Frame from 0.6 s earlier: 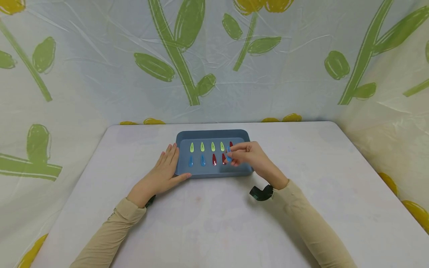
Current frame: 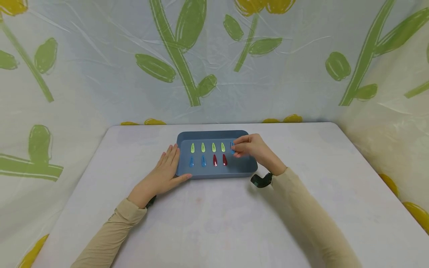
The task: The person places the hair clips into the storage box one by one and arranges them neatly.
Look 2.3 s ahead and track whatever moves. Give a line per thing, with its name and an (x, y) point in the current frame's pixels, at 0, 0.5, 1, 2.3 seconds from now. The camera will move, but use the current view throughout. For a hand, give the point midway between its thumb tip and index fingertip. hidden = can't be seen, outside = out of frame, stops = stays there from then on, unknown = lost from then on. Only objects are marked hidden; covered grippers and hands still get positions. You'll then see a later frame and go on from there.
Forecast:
blue hair clip: (232, 146) (232, 149) (233, 158) (235, 160)
right hand: (233, 147) (233, 146) (234, 156) (235, 159)

